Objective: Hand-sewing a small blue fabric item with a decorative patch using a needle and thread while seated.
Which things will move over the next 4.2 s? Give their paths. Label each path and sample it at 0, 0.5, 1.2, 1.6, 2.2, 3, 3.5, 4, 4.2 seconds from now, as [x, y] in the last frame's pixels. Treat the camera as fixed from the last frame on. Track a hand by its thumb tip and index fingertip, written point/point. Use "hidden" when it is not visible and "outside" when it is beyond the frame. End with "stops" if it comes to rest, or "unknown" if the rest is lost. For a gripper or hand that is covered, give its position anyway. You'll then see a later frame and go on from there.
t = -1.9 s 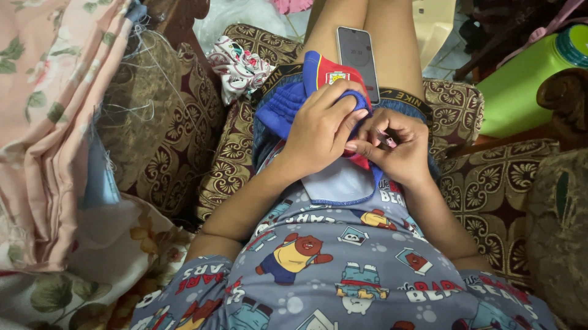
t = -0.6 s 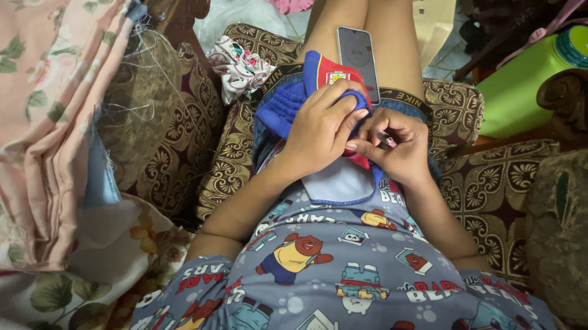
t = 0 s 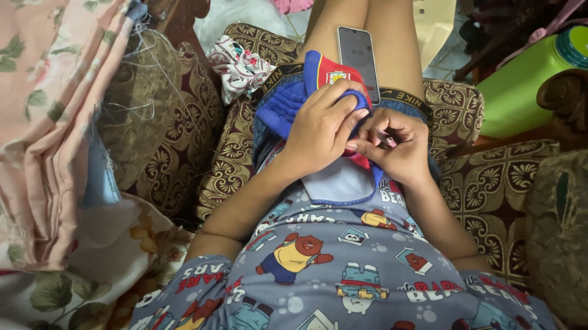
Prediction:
pink thread snips with black blades: [387, 140] [387, 140] [387, 139] [387, 139] [387, 139] [387, 140] [387, 140] [400, 145] [398, 145]
right hand: [344, 145]/[372, 146] [344, 145]/[372, 146] [344, 145]/[372, 146] [344, 145]/[372, 146] [345, 145]/[372, 146] [344, 145]/[372, 147] [344, 145]/[374, 147] [360, 161]/[387, 157] [423, 140]/[385, 149]

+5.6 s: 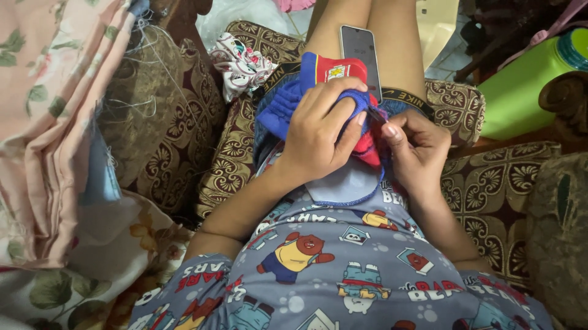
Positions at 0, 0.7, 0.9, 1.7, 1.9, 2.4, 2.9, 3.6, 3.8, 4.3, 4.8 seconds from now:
pink thread snips with black blades: [386, 121] [412, 136] [401, 135] [465, 116] [467, 134] [507, 147] [495, 137] [443, 139] [451, 139] [433, 136] [389, 128]
left hand: [365, 110]/[358, 110] [370, 117]/[363, 118] [374, 125]/[368, 121] [370, 118]/[366, 122] [372, 118]/[367, 120] [368, 119]/[368, 118] [358, 104]/[355, 107] [363, 107]/[358, 112] [365, 107]/[358, 115] [365, 108]/[359, 114] [362, 100]/[358, 107]
right hand: [384, 120]/[381, 134] [386, 140]/[397, 120] [374, 120]/[387, 106] [401, 109]/[417, 128] [424, 115]/[425, 142] [449, 125]/[429, 153] [431, 142]/[441, 148] [384, 140]/[410, 132] [394, 137]/[426, 104] [394, 126]/[418, 110] [389, 136]/[373, 117]

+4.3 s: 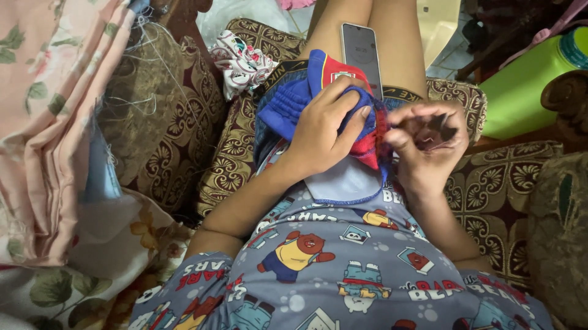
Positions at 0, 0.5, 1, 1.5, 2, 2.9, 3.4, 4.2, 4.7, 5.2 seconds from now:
pink thread snips with black blades: [434, 135] [390, 127] [384, 118] [386, 110] [387, 111] [412, 105] [403, 127] [420, 111] [417, 110] [389, 116]
left hand: [366, 106]/[359, 112] [362, 99]/[359, 106] [355, 98]/[353, 103] [362, 102]/[355, 103] [362, 103]/[362, 104] [371, 116]/[366, 118] [380, 124]/[370, 122] [378, 115]/[369, 122] [365, 106]/[358, 111] [361, 104]/[357, 110]
right hand: [395, 125]/[419, 109] [390, 135]/[374, 116] [380, 125]/[382, 110] [388, 111]/[385, 101] [388, 109]/[386, 101] [435, 117]/[408, 108] [385, 112]/[385, 107] [387, 111]/[387, 111] [462, 109]/[428, 128] [392, 118]/[392, 135]

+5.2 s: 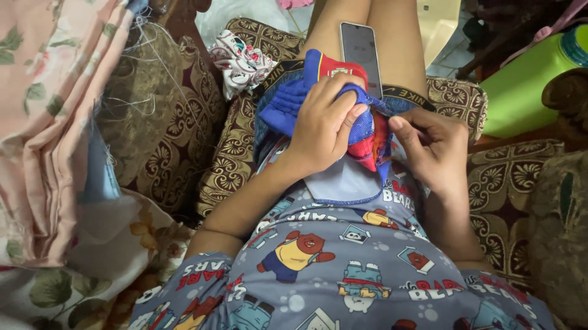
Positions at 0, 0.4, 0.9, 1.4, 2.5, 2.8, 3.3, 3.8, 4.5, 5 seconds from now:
pink thread snips with black blades: [390, 116] [390, 115] [390, 114] [413, 127] [426, 120] [413, 109] [393, 120] [392, 119] [398, 125] [392, 117]
left hand: [361, 103]/[357, 109] [371, 110]/[360, 112] [372, 112]/[360, 116] [378, 119]/[364, 120] [380, 124]/[377, 125] [372, 117]/[369, 116] [366, 110]/[361, 107] [375, 119]/[368, 111] [368, 111]/[366, 104] [373, 115]/[368, 109]
right hand: [393, 117]/[392, 134] [396, 112]/[392, 133] [390, 111]/[389, 127] [387, 132]/[400, 126] [393, 107]/[393, 120] [391, 107]/[391, 113] [400, 115]/[391, 139] [398, 113]/[389, 134] stops

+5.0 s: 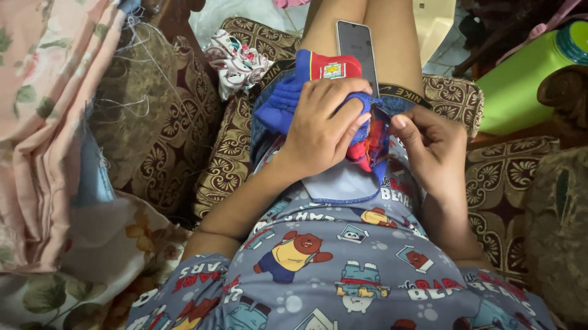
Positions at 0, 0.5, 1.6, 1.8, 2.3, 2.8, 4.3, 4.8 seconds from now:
blue and red fabric item with patch: [327, 110] [328, 110] [330, 112] [352, 113] [339, 112] [331, 117] stops
pink thread snips with black blades: [388, 116] [389, 117] [400, 132] [439, 146] [396, 173] [396, 144] [349, 170] [375, 160]
left hand: [369, 114]/[364, 108] [367, 118]/[365, 114] [380, 135]/[369, 130] [373, 139]/[358, 121] [341, 123]/[316, 113] [368, 122]/[349, 95] [330, 146]/[334, 138] [340, 141]/[341, 129]
right hand: [396, 111]/[387, 130] [392, 114]/[387, 132] [383, 123]/[380, 117] [424, 116]/[415, 113] [381, 157]/[370, 158] [377, 128]/[375, 129] [342, 152]/[343, 147] [355, 139]/[358, 132]

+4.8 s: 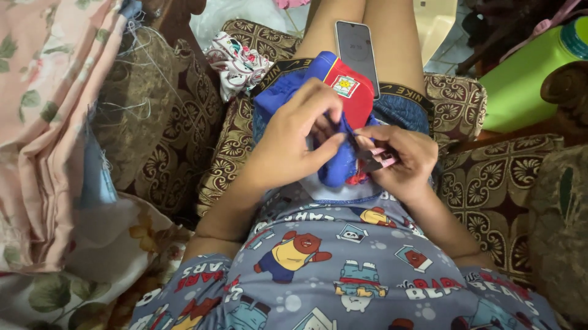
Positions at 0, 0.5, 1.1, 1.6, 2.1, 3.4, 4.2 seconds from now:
pink thread snips with black blades: [374, 158] [380, 150] [375, 148] [366, 136] [371, 133] [394, 145] [447, 98]
left hand: [338, 139]/[339, 127] [349, 137]/[353, 134] [334, 128]/[344, 124] [336, 131]/[348, 121] [340, 128]/[351, 118] [361, 132]/[343, 103] [358, 119]/[340, 108]
right hand: [353, 137]/[357, 130] [360, 129]/[362, 127] [362, 150]/[366, 148] [360, 133]/[362, 139] [363, 127]/[363, 135] [367, 126]/[369, 126] [436, 119]/[429, 112]

